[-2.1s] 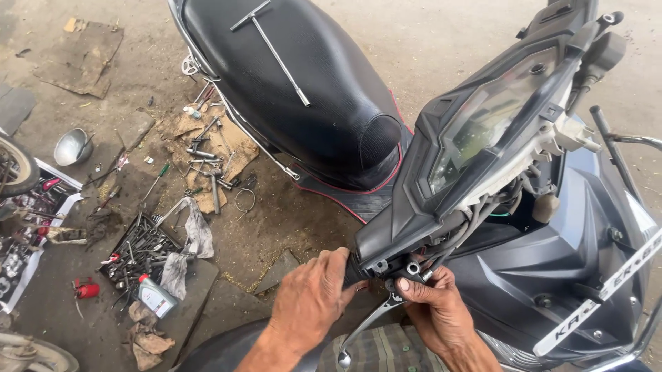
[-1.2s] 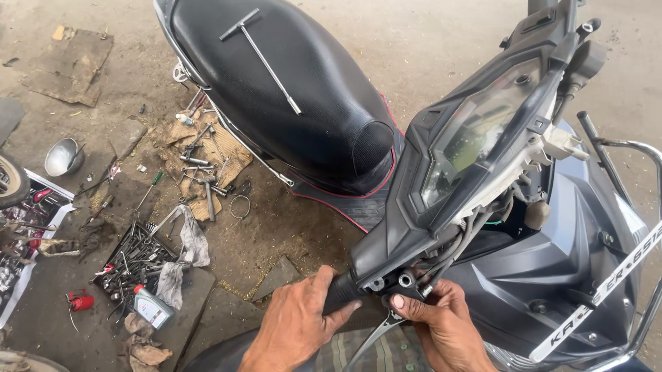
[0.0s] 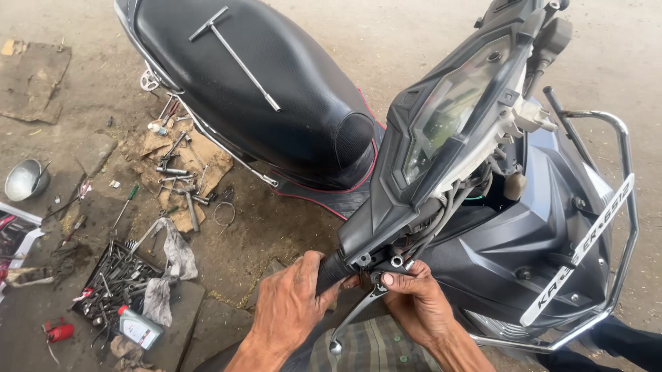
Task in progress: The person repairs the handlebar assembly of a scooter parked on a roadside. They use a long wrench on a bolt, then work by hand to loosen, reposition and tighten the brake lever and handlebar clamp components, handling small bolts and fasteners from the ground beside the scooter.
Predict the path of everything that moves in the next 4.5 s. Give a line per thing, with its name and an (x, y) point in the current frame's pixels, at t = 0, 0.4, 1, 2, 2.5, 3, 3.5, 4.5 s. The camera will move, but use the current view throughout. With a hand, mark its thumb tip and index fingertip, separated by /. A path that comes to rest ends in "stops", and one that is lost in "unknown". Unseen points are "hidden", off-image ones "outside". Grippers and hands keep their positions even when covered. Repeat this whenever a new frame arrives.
silver brake lever with black bracket: (380, 287) (384, 291) (390, 289) (489, 291) (452, 285) (453, 279) (429, 290) (425, 294)
handlebar with black rubber grip: (317, 283) (321, 289) (333, 276) (352, 260) (348, 270) (345, 276) (344, 280) (354, 276)
left hand: (346, 282)/(318, 269) (348, 285)/(320, 269) (355, 282)/(334, 244) (380, 266)/(365, 216) (368, 292)/(356, 249) (367, 289)/(347, 235) (377, 280)/(351, 235) (391, 292)/(385, 260)
right hand: (387, 276)/(389, 267) (394, 275)/(386, 265) (396, 266)/(388, 258) (470, 298)/(518, 258) (400, 291)/(403, 250) (423, 289)/(410, 243) (451, 287)/(456, 264) (434, 270)/(423, 256)

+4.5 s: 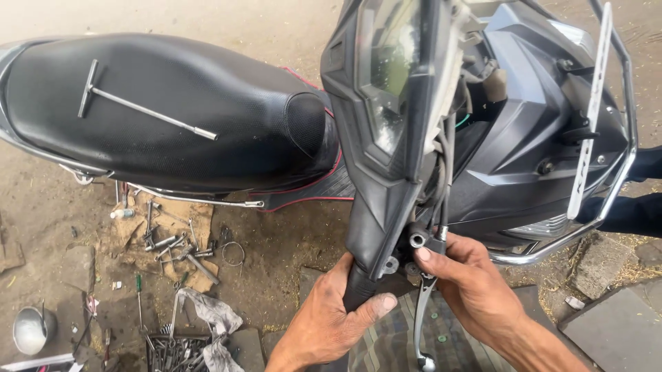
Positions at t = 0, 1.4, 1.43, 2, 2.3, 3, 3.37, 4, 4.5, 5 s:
silver brake lever with black bracket: (427, 277) (392, 285) (391, 284) (396, 289) (398, 287) (390, 288) (391, 288) (400, 283) (412, 286) (414, 285)
handlebar with black rubber grip: (354, 298) (323, 311) (325, 310) (332, 317) (335, 316) (330, 316) (335, 318) (345, 313) (355, 317) (351, 317)
left hand: (394, 298)/(375, 263) (348, 308)/(309, 295) (345, 305)/(313, 297) (344, 308)/(321, 298) (360, 304)/(328, 301) (374, 299)/(324, 276) (369, 291)/(324, 276) (359, 287)/(333, 280) (386, 290)/(356, 286) (391, 289)/(343, 283)
right hand: (423, 251)/(408, 240) (392, 242)/(386, 245) (393, 245)/(387, 244) (391, 275)/(374, 251) (395, 272)/(379, 246) (390, 274)/(377, 248) (399, 283)/(382, 262) (405, 276)/(400, 255) (419, 275)/(412, 255) (417, 278)/(407, 261)

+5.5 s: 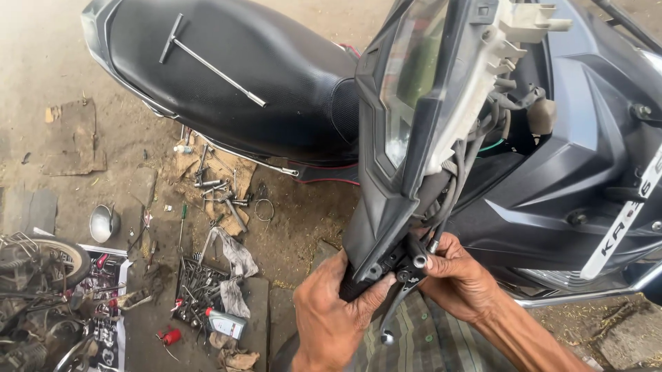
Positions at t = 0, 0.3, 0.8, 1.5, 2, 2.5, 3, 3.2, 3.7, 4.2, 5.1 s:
silver brake lever with black bracket: (410, 280) (403, 275) (406, 278) (411, 271) (407, 273) (410, 281) (410, 276) (415, 276) (421, 268) (426, 265) (423, 263)
handlebar with black rubber grip: (341, 295) (333, 297) (333, 297) (333, 297) (333, 297) (340, 288) (324, 302) (324, 302) (324, 302) (324, 302) (350, 274)
left hand: (392, 278)/(361, 257) (396, 304)/(366, 295) (408, 281)/(399, 270) (421, 280)/(427, 284) (410, 285)/(412, 277) (366, 280)/(339, 258) (402, 346)/(383, 322) (415, 327)/(391, 301) (419, 297)/(425, 284) (421, 296)/(416, 279) (382, 294)/(352, 263)
right hand: (425, 259)/(414, 253) (422, 258)/(410, 249) (420, 265)/(406, 253) (426, 264)/(413, 254) (419, 270)/(416, 260) (423, 261)/(405, 239) (424, 256)/(416, 240) (427, 256)/(421, 240) (449, 232)/(436, 227) (419, 206)/(412, 201) (407, 208)/(402, 203)

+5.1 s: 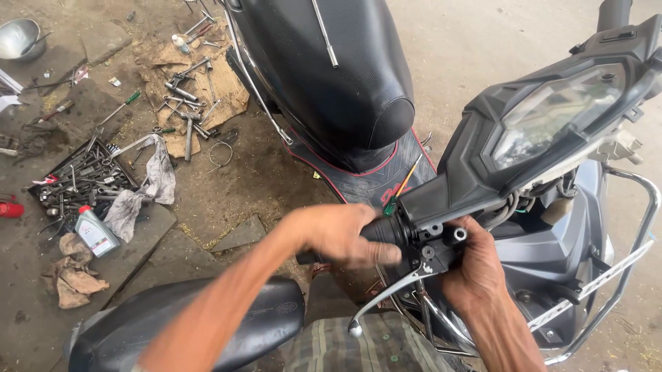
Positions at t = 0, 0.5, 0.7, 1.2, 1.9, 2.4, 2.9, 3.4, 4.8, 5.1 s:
silver brake lever with black bracket: (427, 266) (426, 268) (426, 271) (430, 273) (427, 272) (432, 269) (449, 270) (457, 269) (432, 263) (435, 262)
left hand: (397, 266)/(370, 231) (387, 265)/(394, 251) (403, 263)/(401, 242) (412, 257)/(407, 244) (405, 247)/(406, 241) (409, 243)/(402, 232) (419, 251)/(415, 258) (437, 258)/(444, 251) (415, 247)/(406, 239) (405, 258)/(416, 247)
right hand: (448, 214)/(438, 209) (464, 220)/(451, 211) (461, 228)/(447, 214) (464, 233)/(454, 215) (469, 242)/(457, 225) (449, 259)/(446, 238) (471, 260)/(469, 239) (471, 257)/(467, 237) (447, 253)/(444, 226) (452, 253)/(447, 232)

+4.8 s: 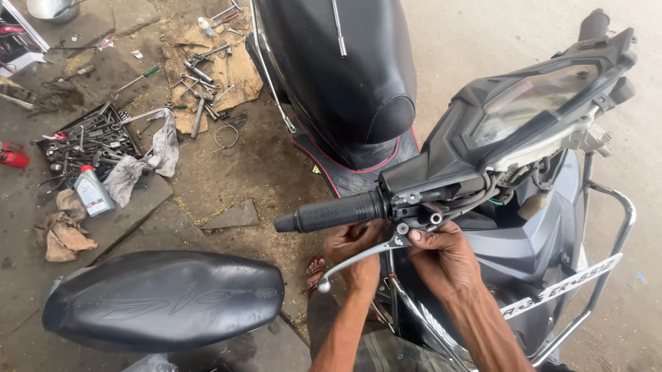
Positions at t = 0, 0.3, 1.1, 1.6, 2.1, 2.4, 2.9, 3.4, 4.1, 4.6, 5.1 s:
silver brake lever with black bracket: (400, 239) (403, 237) (390, 240) (399, 239) (407, 250) (409, 246) (412, 243) (409, 244) (409, 246) (415, 250) (420, 254)
handlebar with black rubber grip: (333, 213) (333, 213) (333, 213) (333, 213) (333, 213) (333, 213) (333, 213) (342, 212) (354, 214) (354, 217) (351, 232)
left hand: (387, 222)/(379, 214) (375, 230)/(388, 223) (392, 236)/(398, 237) (411, 240)/(414, 247) (421, 245)/(423, 245) (422, 256)/(429, 240) (387, 263)/(392, 243) (372, 244)/(348, 220) (408, 240)/(375, 209) (411, 235)/(372, 207) (400, 244)/(369, 188)
right hand: (415, 231)/(416, 206) (418, 229)/(417, 211) (462, 228)/(461, 207) (472, 198)/(465, 186) (475, 232)/(478, 225) (471, 247)/(468, 240) (435, 230)/(431, 225) (419, 238)/(425, 222) (424, 232)/(422, 224) (425, 233)/(423, 228) (428, 237)/(429, 232)

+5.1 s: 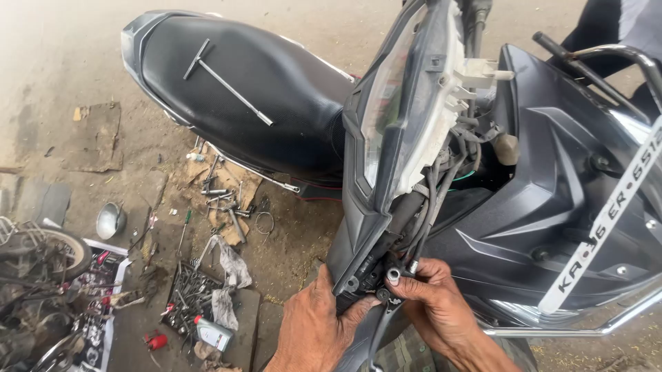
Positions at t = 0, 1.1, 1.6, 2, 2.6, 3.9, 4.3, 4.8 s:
silver brake lever with black bracket: (394, 300) (398, 299) (397, 294) (399, 297) (395, 302) (402, 290) (406, 295) (415, 292)
handlebar with black rubber grip: (336, 312) (333, 302) (334, 299) (338, 303) (318, 328) (341, 300) (342, 300) (335, 293)
left hand: (374, 302)/(326, 265) (373, 303)/(351, 293) (370, 301)/(343, 279) (376, 301)/(342, 276) (351, 311)/(348, 297) (365, 301)/(334, 282) (366, 296)/(334, 287) (351, 293)/(329, 284)
right hand: (393, 278)/(391, 274) (394, 275)/(386, 272) (391, 276)/(384, 269) (393, 275)/(388, 271) (391, 279)/(385, 274) (404, 278)/(397, 260) (406, 276)/(404, 266) (412, 273)/(417, 264)

